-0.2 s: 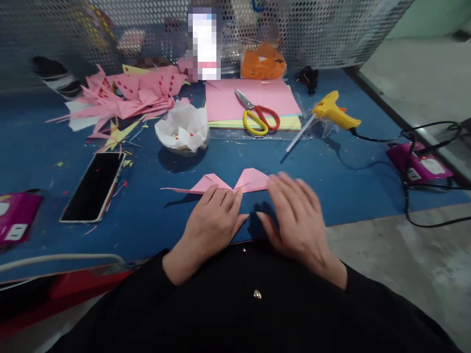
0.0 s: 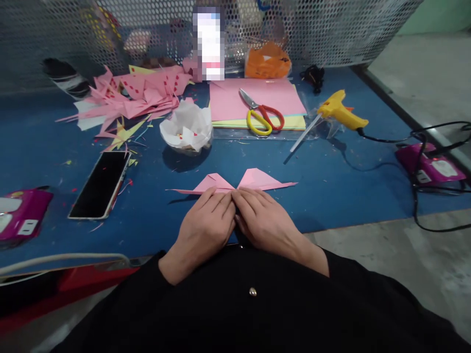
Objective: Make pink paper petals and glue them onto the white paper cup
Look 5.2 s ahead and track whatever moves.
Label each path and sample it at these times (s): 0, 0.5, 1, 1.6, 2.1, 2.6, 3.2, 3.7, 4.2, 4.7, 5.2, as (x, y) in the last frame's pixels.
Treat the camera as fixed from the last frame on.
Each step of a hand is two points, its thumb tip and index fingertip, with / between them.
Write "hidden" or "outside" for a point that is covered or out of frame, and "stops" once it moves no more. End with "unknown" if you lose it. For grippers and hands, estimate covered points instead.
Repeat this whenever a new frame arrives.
left hand: (236, 213)/(238, 202) (225, 187)/(222, 194) (218, 187)/(215, 194) (196, 191)/(194, 199) (179, 196)/(177, 203) (169, 195)/(173, 193) (197, 217)/(196, 198) (209, 223)/(212, 198) (234, 222)/(226, 194) (198, 226)/(203, 200) (242, 233)/(231, 193)
right hand: (239, 214)/(229, 193) (236, 214)/(227, 194) (232, 215)/(226, 192) (224, 218)/(221, 193) (214, 224)/(211, 195) (213, 225)/(207, 196) (213, 225)/(208, 196) (218, 224)/(217, 194) (242, 218)/(248, 188) (266, 209)/(269, 182) (266, 206)/(272, 182)

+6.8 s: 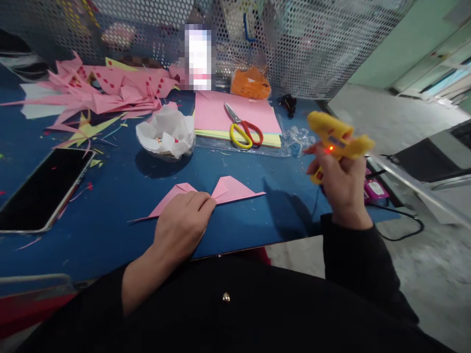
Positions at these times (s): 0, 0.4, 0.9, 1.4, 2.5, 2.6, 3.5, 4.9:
yellow hot glue gun: (337, 140) (283, 206) (281, 218) (281, 218) (280, 218) (280, 218) (294, 218) (240, 230)
left hand: (210, 204)/(212, 206) (211, 210)/(219, 202) (218, 216)/(220, 207) (216, 216)/(220, 208) (219, 216)/(221, 207) (219, 216)/(220, 207) (218, 216)/(221, 207) (187, 221)/(196, 215)
right hand: (315, 148)/(306, 152) (273, 215)/(268, 212) (270, 228)/(275, 228) (271, 225)/(278, 230) (270, 224)/(285, 234) (269, 224)/(285, 234) (278, 224)/(287, 231) (231, 235)/(245, 239)

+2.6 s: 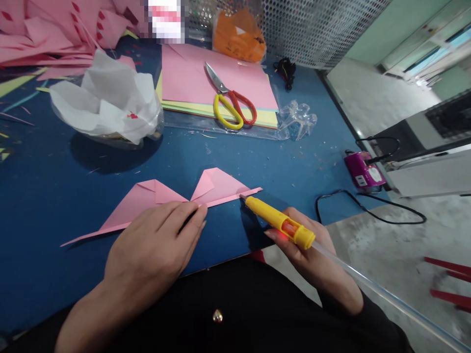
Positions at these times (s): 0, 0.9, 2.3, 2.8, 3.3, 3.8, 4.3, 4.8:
folded pink paper with two peaks: (193, 199) (193, 199) (187, 209) stops
yellow hot glue gun: (280, 222) (296, 221) (228, 244) (226, 246) (231, 246) (226, 247) (235, 245) (259, 240)
left hand: (202, 223)/(204, 210) (201, 222)/(204, 210) (156, 236)/(171, 223) (155, 236)/(171, 224) (156, 236)/(171, 224) (157, 237)/(172, 223) (155, 236)/(172, 224) (158, 232)/(170, 223)
right hand: (266, 229)/(283, 237) (276, 227)/(285, 234) (219, 249)/(237, 250) (218, 250)/(240, 253) (222, 249)/(243, 252) (215, 252)/(242, 256) (226, 248)/(246, 253) (240, 251)/(247, 247)

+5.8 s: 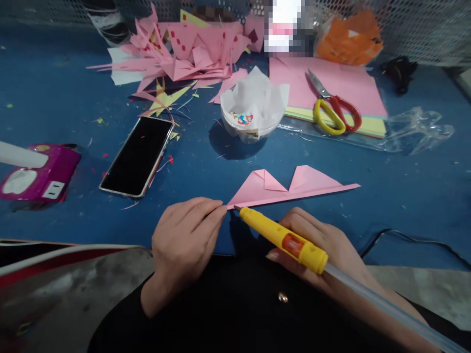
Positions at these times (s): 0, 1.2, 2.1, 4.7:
yellow hot glue gun: (283, 240) (278, 240) (279, 241) (466, 108)
right hand: (267, 249)/(282, 246) (264, 244)/(284, 246) (265, 241)/(288, 247) (458, 126)/(451, 118)

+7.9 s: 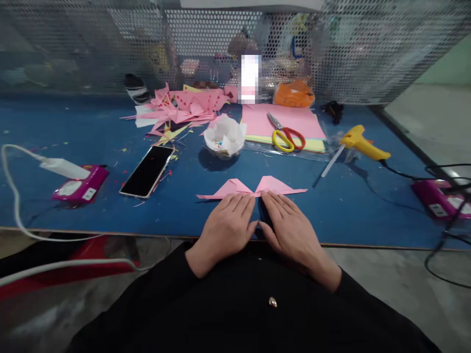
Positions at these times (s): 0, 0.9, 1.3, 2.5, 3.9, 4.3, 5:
folded pink paper with two peaks: (254, 193) (251, 192) (253, 170) (248, 166) (265, 149) (268, 131) (252, 159)
left hand: (257, 220)/(255, 199) (240, 194)/(242, 195) (251, 172)/(254, 174) (237, 156)/(237, 165) (226, 140)/(223, 149) (204, 116)/(209, 135) (243, 139)/(240, 147)
right hand: (259, 222)/(259, 195) (256, 200)/(256, 200) (262, 170)/(258, 175) (257, 153)/(260, 161) (291, 134)/(291, 145) (292, 128)/(292, 140) (254, 152)/(262, 163)

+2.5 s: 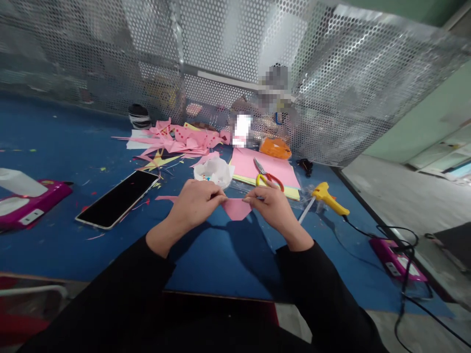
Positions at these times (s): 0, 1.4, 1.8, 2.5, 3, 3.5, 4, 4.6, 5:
folded pink paper with two peaks: (234, 207) (251, 194) (255, 179) (238, 202) (240, 202) (242, 201) (236, 197) (237, 199) (281, 205)
left hand: (224, 196)/(223, 204) (217, 180)/(212, 187) (201, 159)/(202, 174) (233, 184)/(229, 189) (219, 176)/(215, 182) (229, 178)/(225, 183) (214, 174)/(211, 172) (214, 176)/(210, 176) (212, 182)/(210, 173)
right hand: (244, 196)/(245, 204) (274, 185)/(274, 193) (276, 180)/(275, 190) (241, 196)/(248, 206) (245, 197)/(256, 207) (245, 194)/(253, 205) (259, 205)/(262, 215) (267, 203)/(265, 202) (307, 226)/(301, 229)

